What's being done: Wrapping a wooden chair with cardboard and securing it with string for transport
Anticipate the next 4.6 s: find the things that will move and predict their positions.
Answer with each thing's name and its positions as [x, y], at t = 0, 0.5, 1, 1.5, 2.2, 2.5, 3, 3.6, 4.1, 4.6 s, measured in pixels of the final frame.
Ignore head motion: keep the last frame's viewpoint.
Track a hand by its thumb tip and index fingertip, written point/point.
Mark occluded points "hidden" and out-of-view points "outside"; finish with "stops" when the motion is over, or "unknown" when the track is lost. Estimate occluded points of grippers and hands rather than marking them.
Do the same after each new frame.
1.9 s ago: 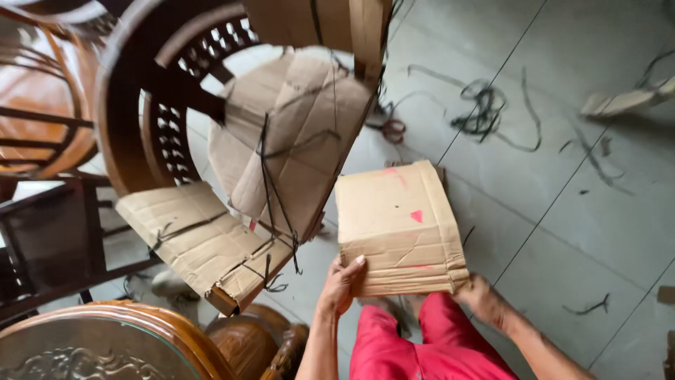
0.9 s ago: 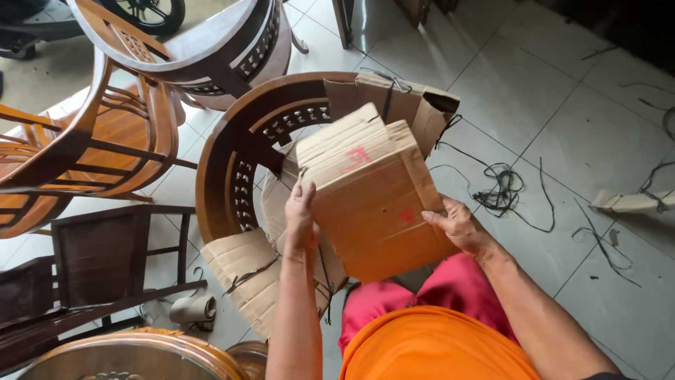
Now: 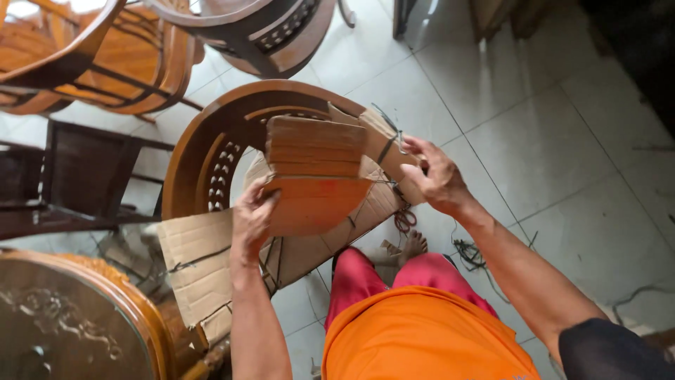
folded cardboard piece with red marks: [316, 177] [311, 115] [329, 111] [314, 118] [316, 128] [314, 127] [326, 128] [329, 113] [326, 118] [322, 111]
left hand: [281, 193]/[275, 176] [279, 123]/[282, 102] [350, 112]/[320, 115] [354, 122]/[329, 112] [300, 176]/[304, 186] [294, 168]/[301, 168] [316, 160]/[319, 163] [324, 130]/[339, 134] [326, 138]/[344, 137] [313, 122]/[335, 123]
right hand: [402, 165]/[403, 138] [361, 99]/[368, 100] [384, 72]/[390, 73] [333, 114]/[335, 84] [332, 104]/[335, 92] [334, 104]/[338, 92] [331, 110]/[333, 92] [329, 101]/[331, 83] [318, 88]/[322, 90] [324, 89]/[326, 96]

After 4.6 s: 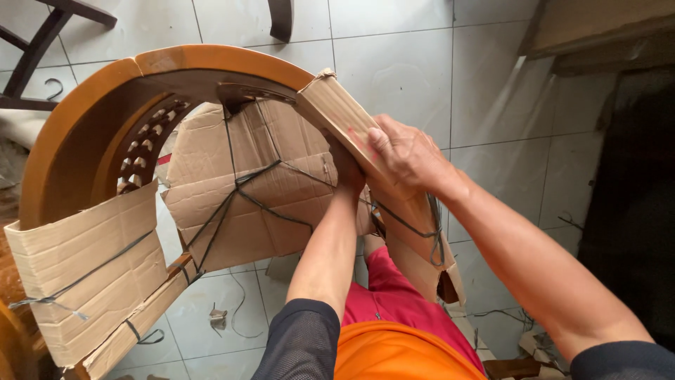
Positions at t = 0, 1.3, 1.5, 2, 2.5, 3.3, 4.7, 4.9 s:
folded cardboard piece with red marks: [343, 121] [342, 113] [346, 113] [339, 106] [341, 121] [362, 111] [337, 130] [337, 130]
left hand: [318, 116]/[342, 117] [316, 113]/[339, 123] [321, 119]/[338, 130] [361, 153]/[356, 141] [336, 203]/[335, 193] [241, 285]/[245, 273] [159, 332]/[162, 319] [145, 361]/[150, 346]
right hand: [374, 132]/[367, 129] [352, 138]/[371, 120] [354, 140]/[376, 124] [352, 129]/[371, 115] [354, 135]/[367, 116] [370, 112]/[399, 89] [281, 283]/[275, 264] [278, 294]/[275, 277]

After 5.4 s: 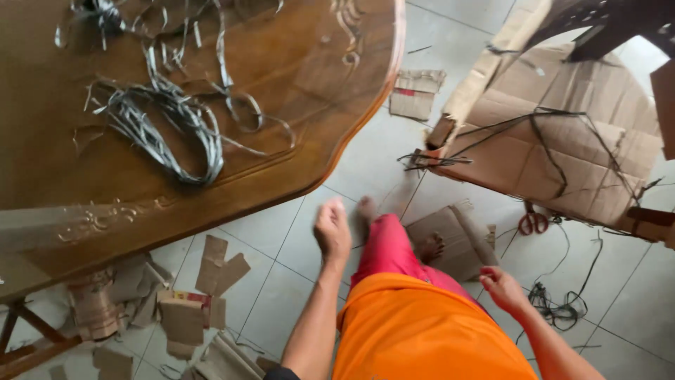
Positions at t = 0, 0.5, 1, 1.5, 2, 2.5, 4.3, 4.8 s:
looped bundle of black strings: [163, 129] [166, 128] [262, 62] [276, 54] stops
single length of black string: hidden hidden hidden hidden hidden [295, 8] [418, 5] [607, 102]
left hand: [336, 205]/[338, 207] [234, 158]/[228, 153] [334, 64]/[332, 63] [334, 52]/[330, 49] [343, 41]/[343, 48] [293, 25]/[295, 23] [296, 67]/[301, 70] [296, 63]/[299, 65]
right hand: [481, 277]/[479, 269] [394, 214]/[395, 206] [434, 227]/[436, 220] [480, 171]/[479, 161] [451, 155]/[453, 149] [483, 110]/[480, 98] outside/[526, 8] unknown

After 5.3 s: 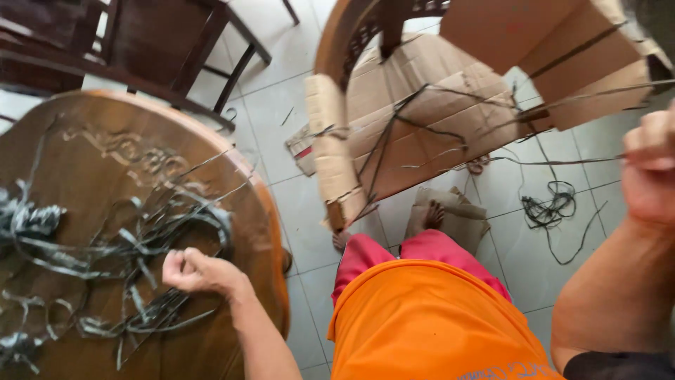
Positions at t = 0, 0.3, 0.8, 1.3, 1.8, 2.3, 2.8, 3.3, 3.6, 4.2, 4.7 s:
folded cardboard piece with red marks: [506, 30] [506, 30] [506, 30] [506, 30] [506, 30] [506, 30] [506, 30] [481, 10] [491, 11] outside outside
single length of black string: [580, 132] [614, 95] [625, 90] [605, 16] outside outside outside outside outside [495, 28] [511, 39]
left hand: [191, 252]/[179, 254] [383, 151]/[386, 128] [597, 97]/[596, 96] [534, 31]/[535, 32] [549, 6]/[548, 7] outside outside outside [498, 31]/[496, 33] [483, 29]/[470, 31] [474, 20]/[465, 28]
right hand: outside [653, 111]/[629, 117] [663, 80]/[657, 89] outside outside outside outside outside outside outside outside

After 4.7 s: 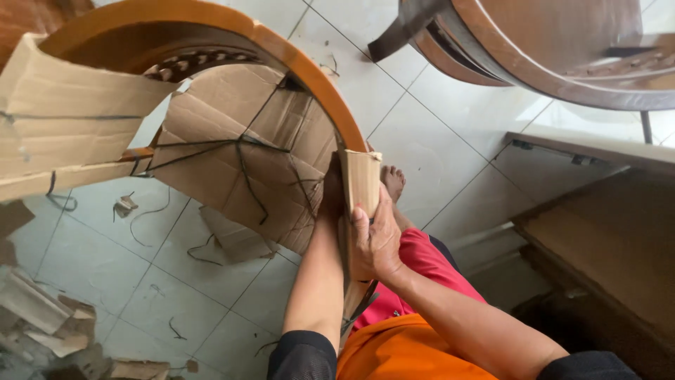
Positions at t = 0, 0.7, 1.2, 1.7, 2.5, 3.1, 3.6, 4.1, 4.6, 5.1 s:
folded cardboard piece with red marks: [361, 201] [354, 210] [345, 215] [345, 215] [372, 207] [366, 205] [366, 211] [368, 211] [371, 217] [378, 227]
single length of black string: [342, 213] [335, 243] [348, 238] [352, 241] [385, 223] [373, 221] [386, 215] [394, 201] [401, 207] [423, 213]
left hand: [344, 165]/[345, 157] [342, 186]/[342, 178] [313, 211]/[314, 202] [331, 175]/[331, 168] [365, 208]/[336, 190] [380, 225]/[354, 198] [372, 219]/[369, 219] [383, 213]/[382, 212] [384, 210]/[379, 208] [413, 201]/[408, 212]
right hand: [358, 210]/[377, 179] [391, 200]/[371, 177] [359, 171]/[354, 168] [372, 175]/[365, 175] [410, 195]/[407, 204] [383, 213]/[384, 213] [399, 212]/[400, 214] [407, 207]/[408, 210] [421, 209]/[418, 213] [444, 219]/[442, 227]

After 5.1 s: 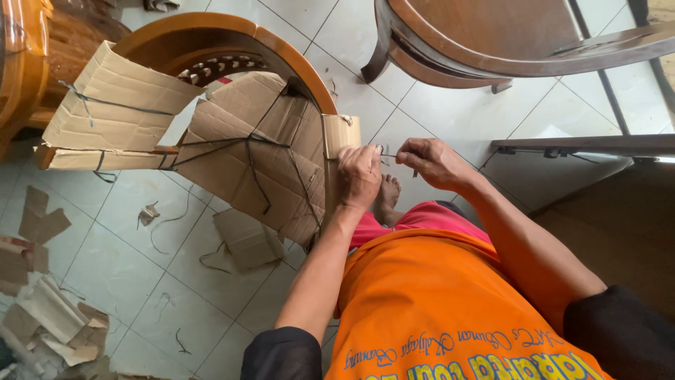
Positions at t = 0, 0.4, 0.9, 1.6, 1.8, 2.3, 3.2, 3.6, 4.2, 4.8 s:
single length of black string: [386, 155] [388, 150] [388, 147] [397, 154] [401, 159] [401, 167] [367, 151] [365, 155] [351, 144] [353, 166]
left hand: [379, 149]/[376, 160] [383, 144]/[385, 153] [386, 146]/[380, 160] [382, 142]/[376, 158] [383, 143]/[375, 160] [379, 139]/[381, 151] [354, 129]/[353, 147] [348, 130]/[353, 141] [343, 131]/[351, 139] [343, 165]/[344, 158]
right hand: [399, 154]/[400, 164] [395, 145]/[397, 155] [399, 149]/[381, 130] [418, 154]/[424, 163] [423, 162]/[426, 170] [453, 149]/[454, 128] [382, 149]/[378, 148] [380, 156]/[379, 159] [358, 154]/[359, 144] [357, 171]/[362, 172]

